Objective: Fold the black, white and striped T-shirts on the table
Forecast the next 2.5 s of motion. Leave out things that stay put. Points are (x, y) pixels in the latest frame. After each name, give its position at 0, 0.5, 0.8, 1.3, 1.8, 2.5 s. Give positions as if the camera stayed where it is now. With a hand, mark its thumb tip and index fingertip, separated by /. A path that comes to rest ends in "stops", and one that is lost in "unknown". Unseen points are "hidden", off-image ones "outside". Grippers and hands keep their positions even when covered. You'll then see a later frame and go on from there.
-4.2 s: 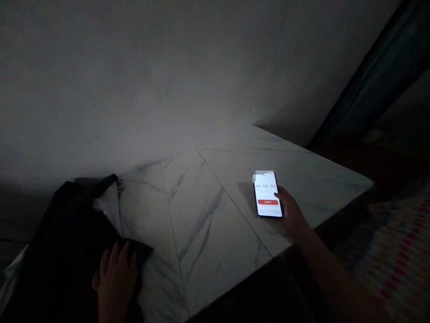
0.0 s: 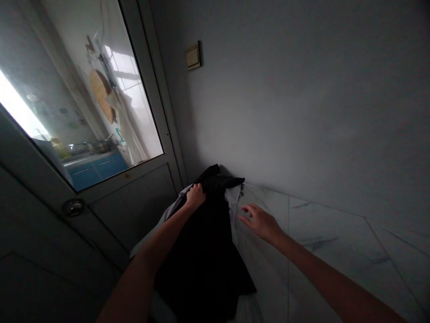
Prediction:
black T-shirt: (202, 251) (203, 236) outside outside outside (401, 304)
left hand: (205, 195)/(202, 188) (184, 172)/(186, 172) (180, 247)/(180, 242) (251, 282)/(249, 276) (266, 283)/(266, 281) (312, 142)/(315, 142)
right hand: (242, 218)/(243, 213) (269, 174)/(266, 174) unknown

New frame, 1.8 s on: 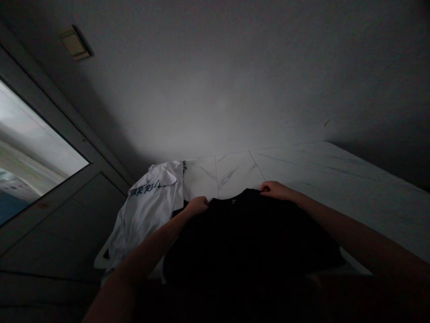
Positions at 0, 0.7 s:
black T-shirt: (242, 244) (236, 173)
left hand: (208, 210)/(208, 210) (190, 115)/(193, 115)
right hand: (259, 194)/(263, 193) (293, 74)/(296, 80)

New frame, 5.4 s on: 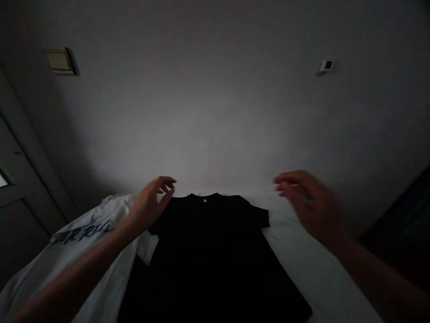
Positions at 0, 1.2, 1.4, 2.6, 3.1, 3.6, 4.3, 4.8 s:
black T-shirt: (212, 258) (212, 258) (212, 258) (208, 281) (211, 283) (213, 270) (215, 243) (214, 240)
left hand: (171, 191)/(172, 184) (184, 212)/(185, 205) (191, 221)/(191, 211) outside unknown

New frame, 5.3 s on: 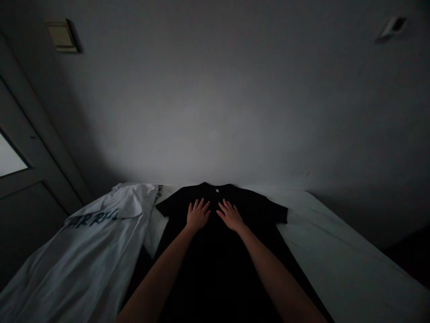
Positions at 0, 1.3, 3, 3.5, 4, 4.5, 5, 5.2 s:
black T-shirt: (220, 251) (225, 250) (233, 242) (231, 245) (231, 252) (233, 245) (236, 250) (236, 250)
left hand: (207, 210)/(207, 201) (157, 284)/(154, 266) unknown
right hand: (220, 210)/(221, 202) (178, 205)/(171, 202) (218, 196)/(216, 195) (225, 202)/(224, 198) (216, 208)/(219, 199) (217, 198)/(223, 196) (213, 195)/(212, 193) (213, 206)/(211, 201)

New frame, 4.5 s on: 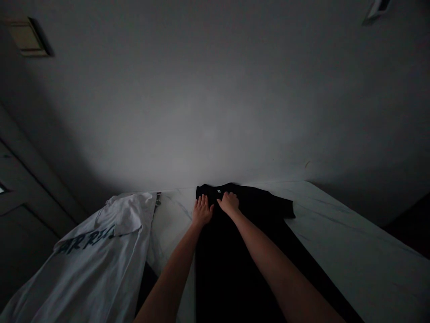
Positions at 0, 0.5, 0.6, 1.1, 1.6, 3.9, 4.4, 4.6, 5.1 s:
black T-shirt: (241, 247) (245, 251) (245, 251) (245, 251) (245, 251) (232, 262) (228, 262) (225, 259) (223, 243)
left hand: (212, 206)/(206, 197) (209, 206)/(206, 197) (209, 206)/(207, 197) (212, 261)/(214, 242) outside (249, 188)/(247, 186) (228, 193)/(224, 191) (230, 194)/(226, 191) (222, 200)/(218, 194)
right hand: (220, 200)/(225, 197) (215, 198)/(213, 195) (216, 210)/(213, 204) (218, 290)/(209, 262) outside (298, 252)/(292, 243) (261, 254)/(256, 242) (252, 230)/(250, 231) (241, 188)/(235, 185)

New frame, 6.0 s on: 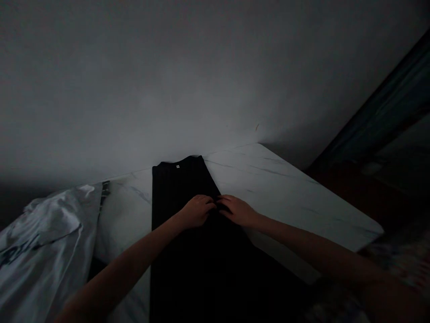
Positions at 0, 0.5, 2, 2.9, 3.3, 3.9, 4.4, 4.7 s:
black T-shirt: (191, 229) (197, 253) (200, 257) (196, 244) (195, 237) (189, 192) stops
left hand: (208, 212)/(216, 209) (233, 246)/(240, 241) outside unknown
right hand: (220, 212)/(215, 205) (273, 279)/(261, 264) outside/(279, 311) (270, 300)/(251, 303) (255, 257)/(241, 256) (197, 155)/(198, 156) (204, 168)/(207, 165) (217, 191)/(217, 187)

